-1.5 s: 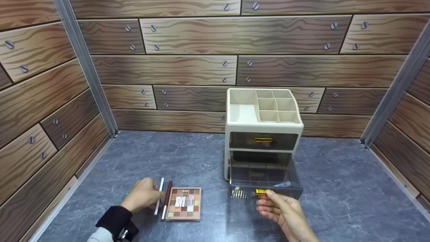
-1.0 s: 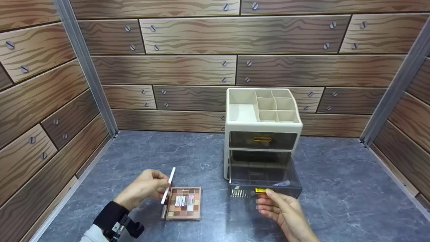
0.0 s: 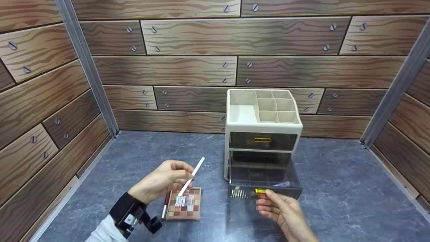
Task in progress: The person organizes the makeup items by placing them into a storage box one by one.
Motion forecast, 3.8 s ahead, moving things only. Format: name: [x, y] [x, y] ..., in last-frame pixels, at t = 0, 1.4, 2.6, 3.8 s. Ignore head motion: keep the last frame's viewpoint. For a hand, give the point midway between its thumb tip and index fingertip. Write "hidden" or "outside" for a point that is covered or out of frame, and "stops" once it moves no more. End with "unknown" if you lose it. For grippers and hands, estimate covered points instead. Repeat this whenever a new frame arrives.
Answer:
white makeup pencil: [191, 177] [238, 166] [257, 173] [272, 185]
left hand: [201, 178] [243, 167] [262, 174] [253, 163]

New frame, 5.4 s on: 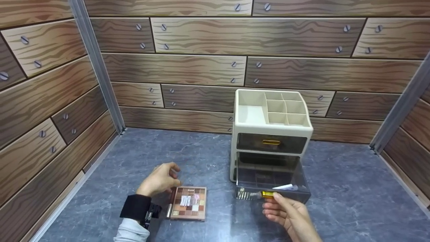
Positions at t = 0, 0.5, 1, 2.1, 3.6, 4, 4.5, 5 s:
red makeup pencil with silver cap: [171, 202] [171, 202] [167, 197] [174, 184] [192, 178] [196, 176] [217, 171] [242, 167]
left hand: [189, 179] [179, 188] [177, 192] [185, 178] [203, 173] [207, 173] [226, 168] [249, 167]

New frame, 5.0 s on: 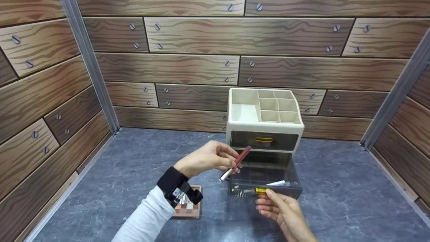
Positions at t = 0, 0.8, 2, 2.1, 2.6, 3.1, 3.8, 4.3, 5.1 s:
red makeup pencil with silver cap: [235, 163] [250, 165] [263, 182] [263, 182] [263, 182] [263, 182] [263, 182] [263, 182] hidden
smoky translucent drawer with gold handle: [264, 179] [264, 180] [264, 180] [264, 180] [264, 180] [264, 179] [264, 179] [263, 177] [262, 170]
left hand: [243, 164] [256, 168] [260, 168] [261, 165] [256, 134] [236, 101] [240, 116] [240, 112] [241, 111]

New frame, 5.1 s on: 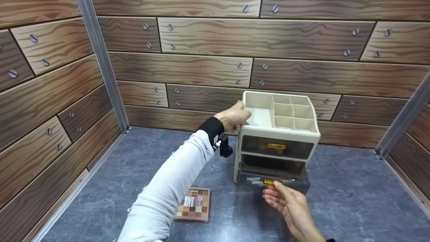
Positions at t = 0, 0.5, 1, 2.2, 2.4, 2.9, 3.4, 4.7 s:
smoky translucent drawer with gold handle: [273, 175] [272, 171] [272, 167] [271, 162] stops
smoky translucent drawer with gold handle: hidden hidden hidden [265, 178] [265, 178] [265, 178] [267, 178] [269, 186]
right hand: [277, 185] [276, 179] [275, 174] [275, 163] [275, 164] [271, 178] [274, 178] [276, 191]

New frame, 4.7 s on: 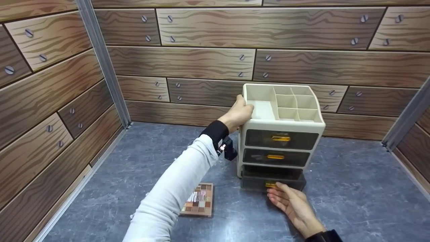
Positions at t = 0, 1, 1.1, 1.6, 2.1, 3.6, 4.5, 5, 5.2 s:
smoky translucent drawer with gold handle: [273, 180] [275, 188] [275, 188] [277, 193] stops
left hand: [254, 106] [255, 106] [255, 106] [255, 106] [255, 106] [237, 142] [221, 196] [210, 202] [210, 203]
right hand: [280, 186] [279, 200] [280, 200] [284, 208] stops

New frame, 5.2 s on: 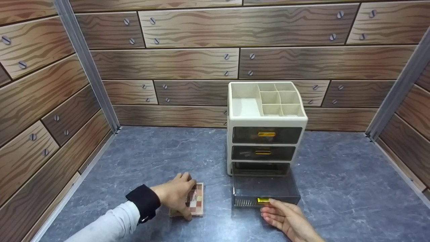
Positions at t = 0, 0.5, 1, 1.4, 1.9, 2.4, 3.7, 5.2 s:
eyeshadow palette: [188, 200] [190, 197] [196, 194] [203, 189] [223, 185] [237, 185] [265, 179] [256, 184]
left hand: [202, 202] [202, 199] [208, 196] [215, 190] [232, 186] [245, 185] [269, 188] [270, 172]

